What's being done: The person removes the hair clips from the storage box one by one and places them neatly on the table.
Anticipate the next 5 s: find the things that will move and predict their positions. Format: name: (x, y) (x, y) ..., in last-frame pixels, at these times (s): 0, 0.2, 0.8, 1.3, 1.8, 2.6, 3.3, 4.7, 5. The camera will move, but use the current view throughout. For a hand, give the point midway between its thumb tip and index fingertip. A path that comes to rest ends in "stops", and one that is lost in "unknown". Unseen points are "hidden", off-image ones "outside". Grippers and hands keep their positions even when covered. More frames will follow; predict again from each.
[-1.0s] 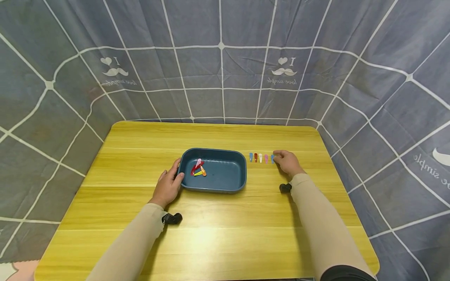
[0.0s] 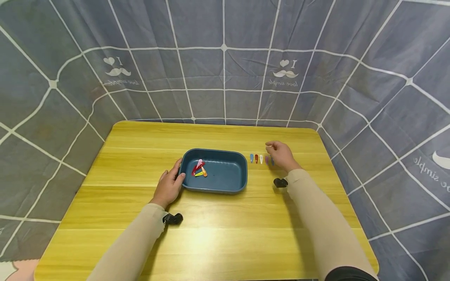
right hand: (264, 146) (249, 143) (220, 152) (211, 158) (203, 162) (196, 172) (198, 172) (200, 166) (202, 165)

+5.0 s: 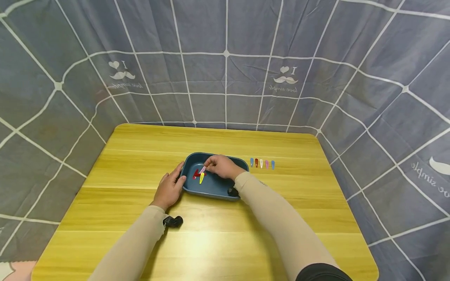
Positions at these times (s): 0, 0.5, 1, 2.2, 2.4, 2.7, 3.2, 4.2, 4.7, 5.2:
orange hair clip: (207, 166) (223, 154) (271, 146) (280, 164) stops
right hand: (203, 168) (218, 154) (265, 145) (277, 162) (277, 162) (276, 162) (276, 163) (277, 164) (277, 163) (270, 148)

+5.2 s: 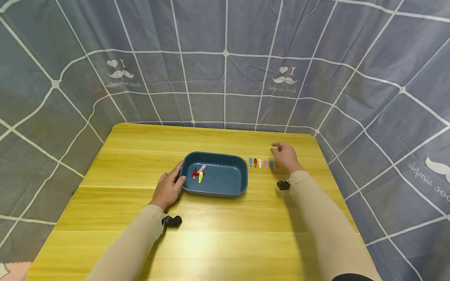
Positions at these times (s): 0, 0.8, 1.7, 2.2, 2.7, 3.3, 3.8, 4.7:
dark red hair clip: (197, 175) (197, 175) (195, 180) (195, 177) (200, 164) (209, 157) (224, 147) (272, 142)
right hand: (268, 148) (195, 180) (191, 182) (191, 178) (196, 168) (207, 160) (223, 144) (268, 142)

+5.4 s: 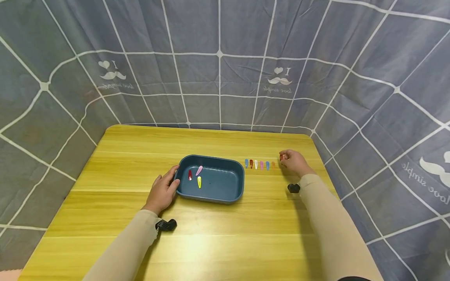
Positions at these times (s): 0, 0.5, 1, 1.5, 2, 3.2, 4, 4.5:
dark red hair clip: (281, 157) (279, 162) (279, 164) stops
right hand: (279, 157) (277, 160) (276, 164) (277, 165) (276, 165) (277, 160) (206, 163) (196, 172)

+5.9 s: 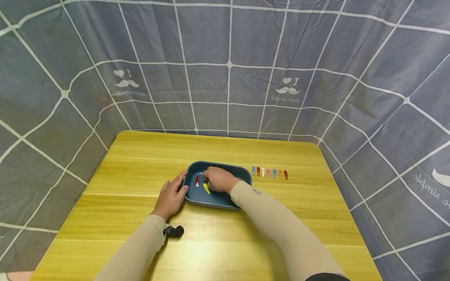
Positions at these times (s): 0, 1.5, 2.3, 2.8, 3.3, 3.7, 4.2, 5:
light pink hair clip: (205, 179) (238, 155) (291, 159) (294, 171) (292, 173) stops
right hand: (205, 182) (235, 155) (287, 158) (291, 170) (289, 172) (288, 172) (287, 173) (289, 162)

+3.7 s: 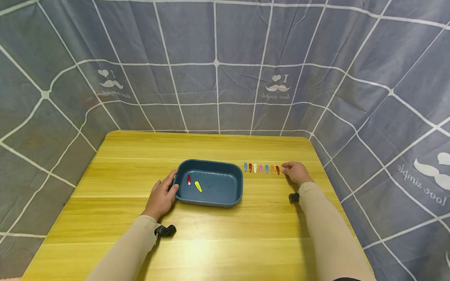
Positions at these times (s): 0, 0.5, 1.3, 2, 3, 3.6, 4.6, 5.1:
right hand: (280, 168) (279, 169) (280, 158) (223, 156) (192, 180) (188, 187) (192, 185) (193, 185)

